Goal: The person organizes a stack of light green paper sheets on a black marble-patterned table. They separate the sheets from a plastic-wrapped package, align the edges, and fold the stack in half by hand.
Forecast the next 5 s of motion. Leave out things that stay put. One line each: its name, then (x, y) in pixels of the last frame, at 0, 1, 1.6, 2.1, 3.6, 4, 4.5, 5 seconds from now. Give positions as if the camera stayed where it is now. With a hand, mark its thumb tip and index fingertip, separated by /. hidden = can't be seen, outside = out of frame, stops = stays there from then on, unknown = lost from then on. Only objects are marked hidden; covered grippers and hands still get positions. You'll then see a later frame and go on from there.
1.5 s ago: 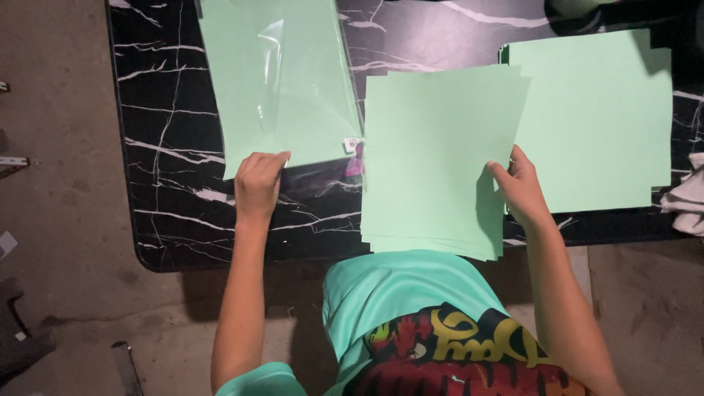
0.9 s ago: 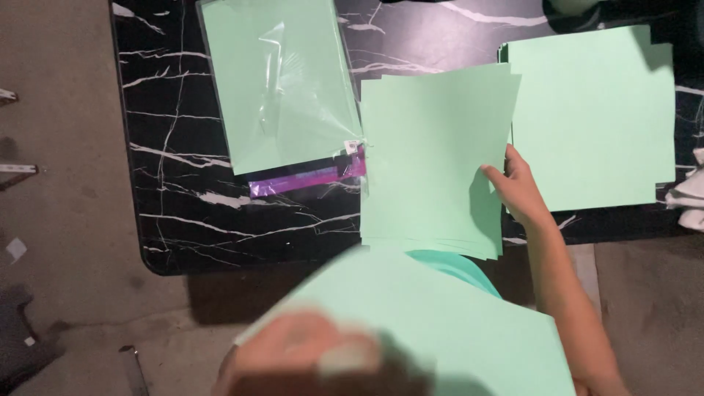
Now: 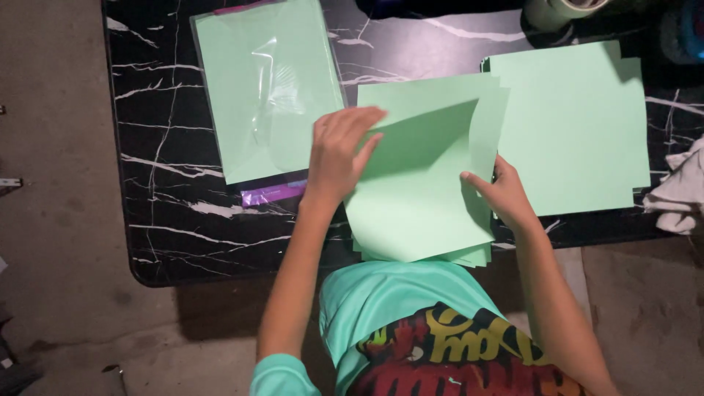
stack of light green paper: (429, 165) (418, 167) (420, 164) (424, 166) (423, 169) (419, 170) (417, 168) (410, 168)
light green paper sheet: hidden (272, 94) (275, 115) (320, 228) hidden hidden hidden hidden
light green paper sheet: hidden hidden hidden hidden hidden (264, 88) (265, 113) (359, 216)
left hand: (377, 140)/(380, 122) (278, 168)/(276, 165) (267, 195)/(269, 185) (285, 280)/(283, 265) (277, 172)/(270, 154) (264, 167)/(269, 162) (274, 191)/(270, 183) (301, 230)/(309, 206)

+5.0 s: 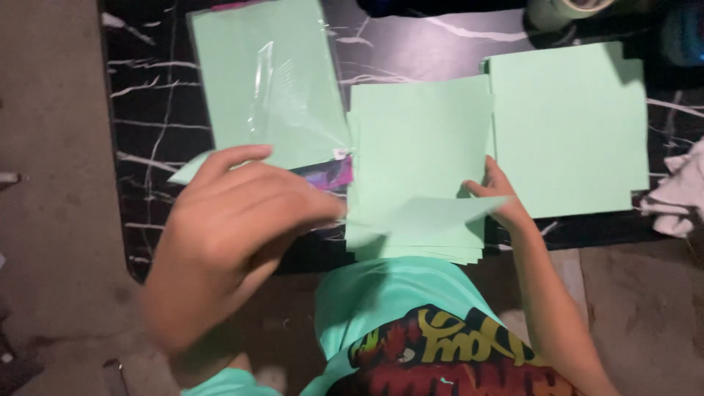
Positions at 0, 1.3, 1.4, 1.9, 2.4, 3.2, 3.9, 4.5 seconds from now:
stack of light green paper: (418, 165) (419, 165) (420, 165) (423, 161) (430, 157) (456, 162) (427, 167) (424, 167)
light green paper sheet: hidden hidden (275, 74) (278, 88) (400, 265) (389, 176) (426, 164) hidden
left hand: (320, 223)/(330, 199) (285, 155)/(283, 138) (282, 152)/(281, 141) (281, 156)/(277, 158) (369, 327)/(372, 332) (372, 124)/(358, 89) (377, 185)/(360, 165) (277, 166)/(273, 149)
right hand: (465, 184)/(474, 160) (464, 171)/(481, 155) (463, 171)/(472, 157) (466, 169)/(472, 156) (474, 172)/(490, 153) (458, 177)/(477, 159) (452, 180)/(474, 157) (459, 176)/(472, 161)

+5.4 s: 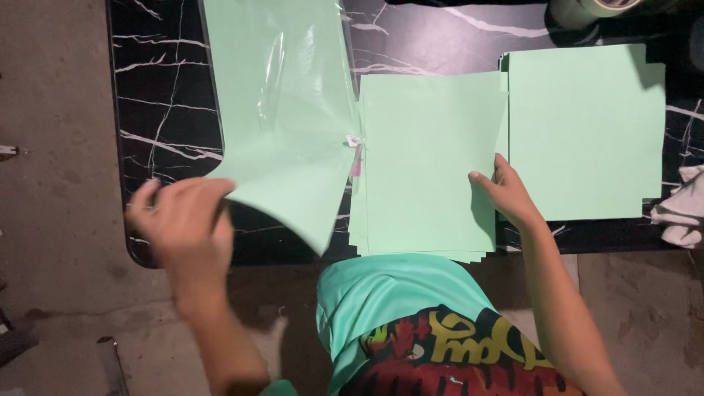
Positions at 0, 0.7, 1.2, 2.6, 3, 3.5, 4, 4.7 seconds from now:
light green paper sheet: (286, 148) (432, 161) hidden hidden hidden hidden hidden hidden
left hand: (226, 199)/(225, 185) (402, 88)/(402, 77) (280, 141)/(272, 120) (289, 175)/(292, 170) (298, 176)/(295, 163) (311, 183)/(300, 157) (307, 167)/(297, 146) (305, 143)/(303, 136)
right hand: (472, 174)/(480, 156) (491, 156)/(485, 150) (473, 172)/(484, 155) stops

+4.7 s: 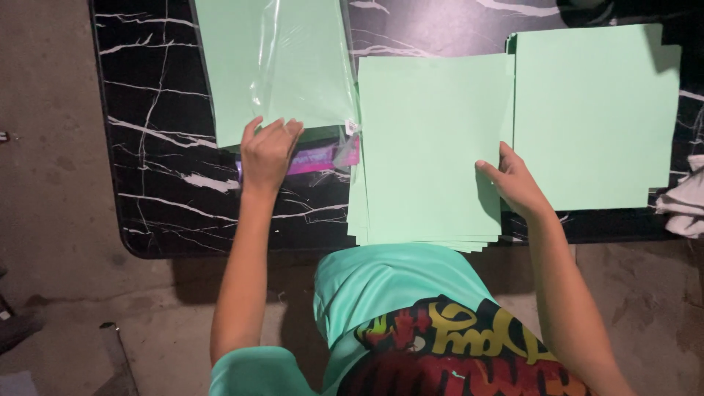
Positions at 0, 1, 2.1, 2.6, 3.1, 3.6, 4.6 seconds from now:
clear plastic package of green paper: (275, 59) (257, 60) (274, 46) (266, 54) (272, 57) stops
stack of light green paper: (431, 151) (441, 112) (443, 149) (443, 146) (421, 141) (421, 143) (416, 145)
light green paper sheet: (277, 59) (440, 205) hidden hidden hidden hidden hidden
light green paper sheet: hidden hidden hidden hidden (274, 57) (269, 80) (409, 159)
left hand: (301, 129)/(299, 122) (404, 148)/(405, 144) (297, 159)/(266, 120) (265, 146)/(226, 101) (281, 153)/(286, 133) (277, 165)/(277, 161) (419, 75)/(415, 70)
right hand: (478, 163)/(482, 146) (480, 162)/(486, 143) (496, 162)/(497, 143) (497, 157)/(499, 138) (462, 153)/(475, 134) (462, 155)/(472, 139) (479, 138)/(474, 130)

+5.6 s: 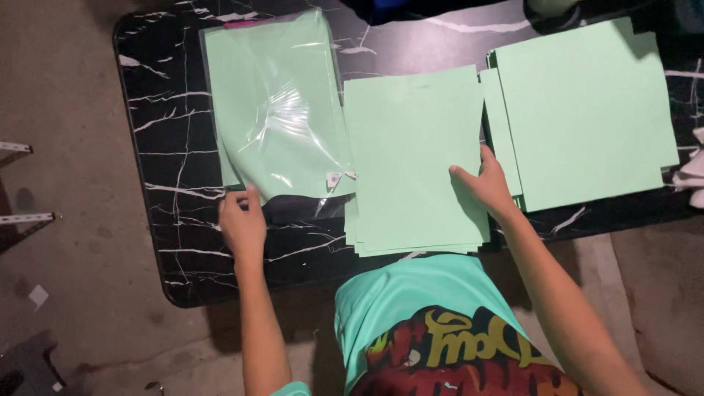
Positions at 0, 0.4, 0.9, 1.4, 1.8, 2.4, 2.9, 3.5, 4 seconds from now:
stack of light green paper: (416, 161) (415, 161) (416, 163) (415, 162) (440, 182) (413, 161) stops
light green paper sheet: (284, 123) (284, 127) (277, 146) (259, 254) (386, 154) (414, 156) hidden hidden hidden
light green paper sheet: hidden hidden hidden hidden hidden hidden (280, 117) (283, 118) (276, 144)
left hand: (252, 188)/(247, 197) (250, 201)/(244, 193) (240, 216)/(200, 218) (181, 260)/(104, 238) (353, 92)/(353, 72) (396, 119)/(351, 94) (267, 195)/(253, 191) (285, 197)/(286, 172) (253, 208)/(265, 200)

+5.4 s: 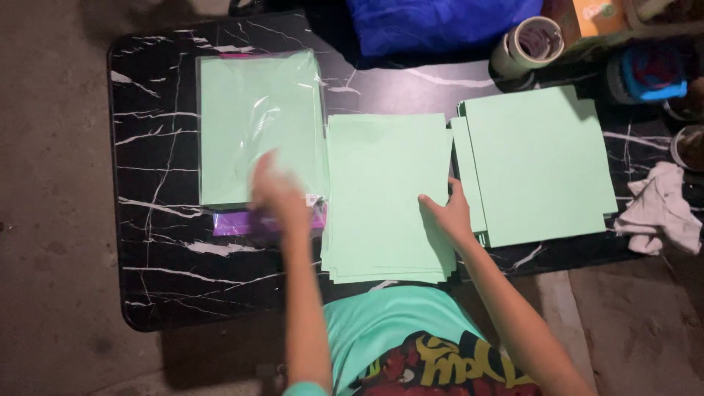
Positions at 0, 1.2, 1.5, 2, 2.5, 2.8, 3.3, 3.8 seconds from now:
light green paper sheet: hidden (261, 139) (263, 155) (340, 224) (397, 209) (393, 198) hidden hidden
left hand: (287, 175)/(273, 152) (257, 207)/(266, 194) (233, 206)/(235, 205) (341, 122)/(339, 112) (386, 140)/(381, 142) (340, 142)/(340, 125) (254, 213)/(238, 191) (238, 208)/(241, 210)
right hand: (420, 198)/(445, 179) (421, 199)/(444, 183) (423, 200)/(444, 185) (423, 201)/(444, 186) (448, 180)/(439, 187) (425, 197)/(440, 184) stops

